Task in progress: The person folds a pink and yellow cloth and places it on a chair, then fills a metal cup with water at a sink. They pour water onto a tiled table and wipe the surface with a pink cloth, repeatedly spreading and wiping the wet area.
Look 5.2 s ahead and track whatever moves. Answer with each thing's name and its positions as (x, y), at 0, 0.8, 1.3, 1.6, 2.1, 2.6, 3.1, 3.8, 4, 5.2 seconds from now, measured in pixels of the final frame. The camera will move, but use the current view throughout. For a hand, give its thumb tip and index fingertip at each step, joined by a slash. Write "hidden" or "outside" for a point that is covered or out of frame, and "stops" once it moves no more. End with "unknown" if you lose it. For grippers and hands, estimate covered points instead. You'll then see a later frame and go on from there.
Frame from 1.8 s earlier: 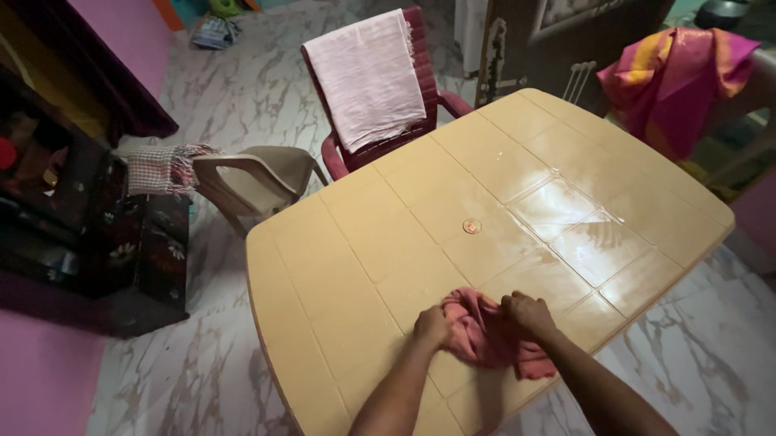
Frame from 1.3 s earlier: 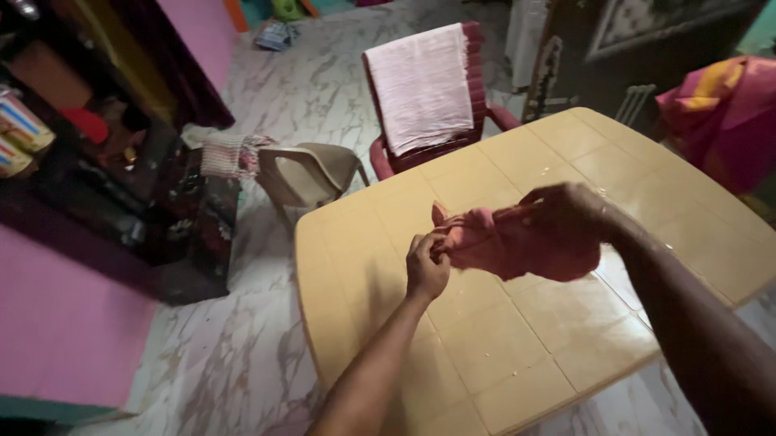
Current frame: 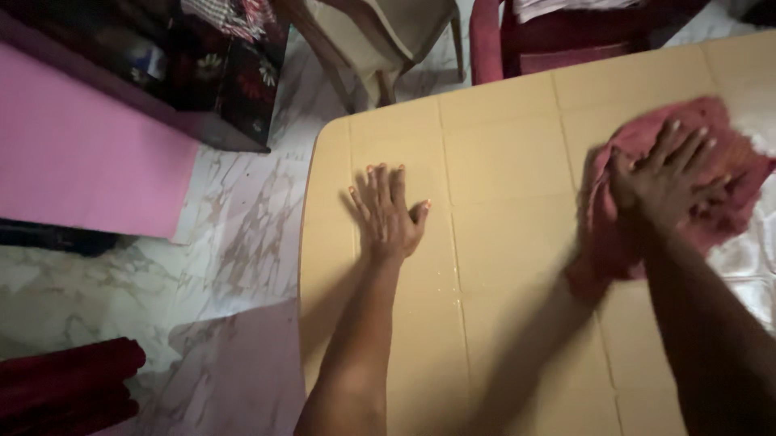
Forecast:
pink wiping cloth: (673, 188) (439, 145) (507, 226) (550, 165) (376, 139) (327, 201) (476, 240) (400, 403) (407, 413) (587, 249)
left hand: (425, 203)/(396, 167) (425, 204)/(392, 165) (390, 221)/(361, 185) (342, 225)/(303, 193) (338, 220)/(298, 188) (318, 226)/(279, 190) (336, 242)/(322, 217) (363, 369)/(364, 319) (360, 376)/(375, 336) (509, 364)/(490, 313)
right hand: (615, 150)/(680, 120) (398, 179)/(393, 139) (475, 235)/(485, 189) (498, 153)/(526, 108) (329, 147)/(333, 104) (299, 249)/(283, 217) (440, 255)/(458, 211) (354, 414)/(353, 372) (370, 406)/(376, 375) (561, 239)/(592, 204)

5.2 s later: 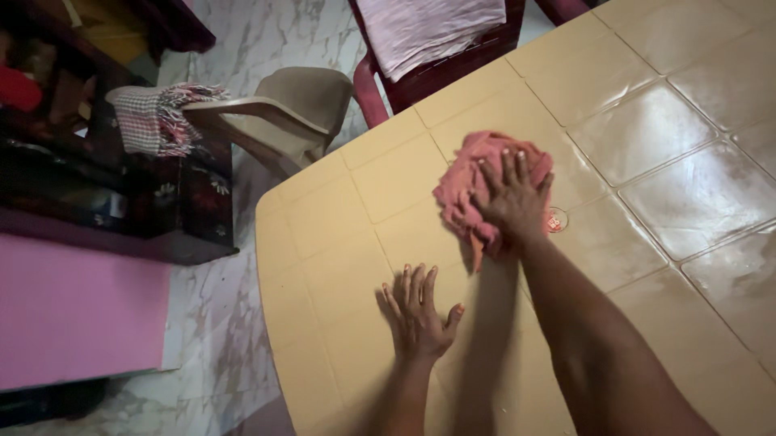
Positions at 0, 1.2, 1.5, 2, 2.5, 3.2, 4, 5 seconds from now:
pink wiping cloth: (490, 191) (553, 324) (415, 338) (364, 277) (299, 260) (316, 410) outside (379, 430)
left hand: (462, 301)/(432, 267) (369, 376)/(340, 350) (325, 377)/(279, 364) (334, 379)/(281, 366) (314, 387)/(273, 365) outside outside outside
right hand: (472, 194)/(481, 159) (527, 337)/(539, 302) (399, 361)/(395, 319) (347, 288)/(345, 248) (278, 291)/(269, 252) outside/(283, 408) outside outside/(343, 425)

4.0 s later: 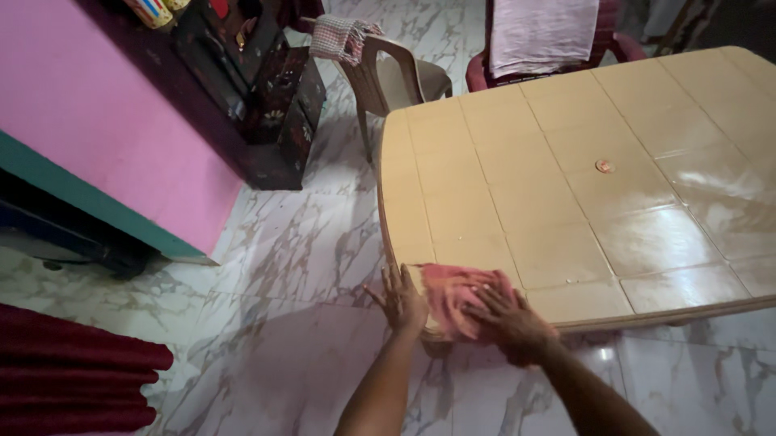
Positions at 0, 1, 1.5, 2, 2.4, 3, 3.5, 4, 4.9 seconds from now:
pink wiping cloth: (470, 300) (444, 263) (539, 259) (684, 301) (500, 266) (638, 294) (528, 250) (496, 277) (471, 278)
left hand: (420, 287)/(399, 260) (433, 309)/(429, 297) (419, 307)/(415, 306) (423, 306)/(418, 302) (456, 292)/(454, 275) (442, 285)/(440, 283) (497, 265)/(487, 281) (483, 245)/(480, 237) (414, 261)/(401, 258)
right hand: (509, 342)/(463, 310) (422, 279)/(418, 257) (516, 264)/(523, 241) (626, 316)/(646, 274) (499, 290)/(503, 258) (615, 313)/(640, 293) (543, 266)/(547, 247) (507, 259)/(507, 251) (459, 316)/(447, 290)

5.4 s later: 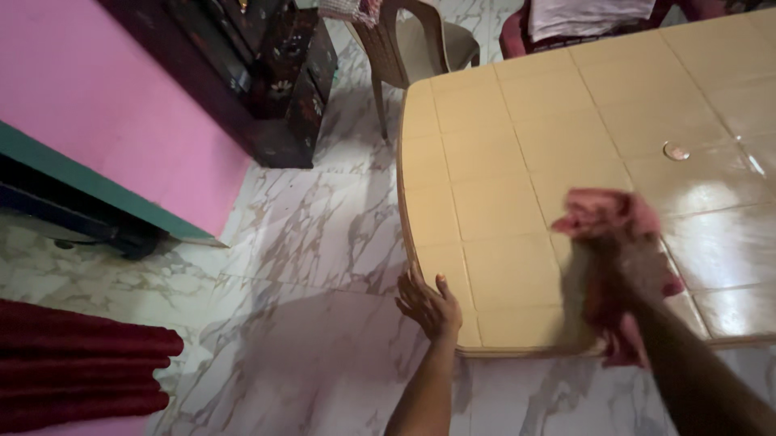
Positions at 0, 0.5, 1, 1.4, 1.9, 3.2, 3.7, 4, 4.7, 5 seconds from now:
pink wiping cloth: (616, 248) (482, 279) (458, 223) (558, 241) (611, 252) (560, 263) (430, 216) (429, 164) (535, 117) (443, 120)
left hand: (440, 275)/(410, 266) (437, 278)/(412, 265) (447, 277)/(419, 262) (446, 277)/(437, 250) (429, 282)/(434, 272) (359, 223)/(347, 200) (378, 186)/(364, 174) (411, 167)/(394, 156) (443, 136)/(422, 112) (430, 141)/(413, 118)
right hand: (592, 257)/(590, 233) (463, 315)/(445, 285) (438, 247)/(435, 219) (536, 253)/(544, 225) (592, 248)/(589, 216) (509, 228)/(514, 210) (401, 238)/(392, 217) (418, 178)/(418, 159) (522, 114)/(529, 93) (424, 136)/(417, 126)

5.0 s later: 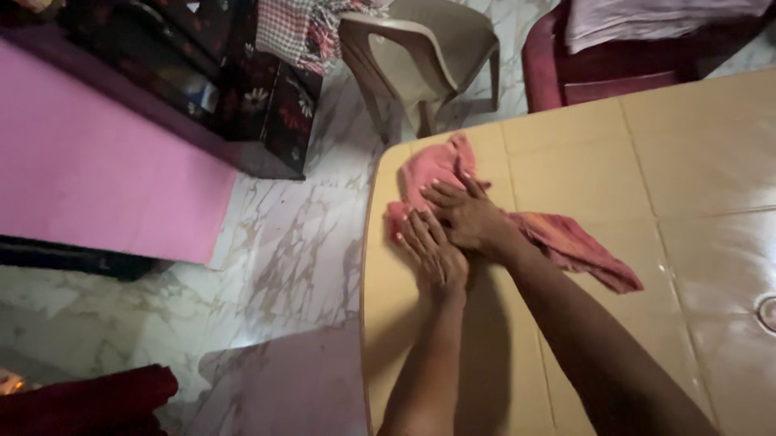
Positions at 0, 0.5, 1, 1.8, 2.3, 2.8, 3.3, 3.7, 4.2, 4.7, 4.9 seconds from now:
pink wiping cloth: (467, 200) (448, 154) (617, 150) (604, 351) (623, 261) (678, 144) outside outside outside (699, 331) (623, 353)
left hand: (448, 238)/(422, 207) (460, 221)/(434, 193) (456, 223)/(421, 191) (529, 402)/(520, 356) (576, 293)/(567, 253) (647, 182)/(631, 148) outside outside outside (634, 310)/(603, 270) (625, 313)/(598, 276)
right hand: (439, 225)/(428, 206) (417, 164)/(419, 133) (614, 142)/(631, 115) (579, 374)/(589, 337) (602, 274)/(609, 236) (662, 149)/(670, 116) outside outside outside (660, 355)/(670, 313) (590, 390)/(591, 341)

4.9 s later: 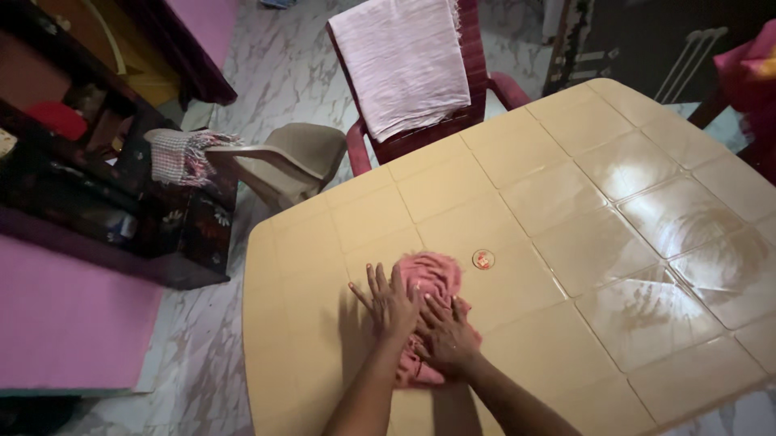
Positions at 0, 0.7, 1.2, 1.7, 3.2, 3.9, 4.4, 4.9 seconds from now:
pink wiping cloth: (430, 312) (535, 187) (706, 197) (769, 321) (669, 226) (569, 311) (470, 388) outside
left hand: (416, 283)/(395, 264) (535, 220)/(511, 194) (608, 248)/(586, 213) (581, 322)/(559, 274) (563, 362)/(525, 282) (534, 414)/(502, 348) outside/(388, 411) outside
right hand: (415, 345)/(411, 312) (524, 191)/(531, 167) (687, 197)/(717, 174) (712, 320)/(766, 303) (647, 227)/(660, 201) (547, 347)/(544, 313) (444, 425)/(444, 386) outside

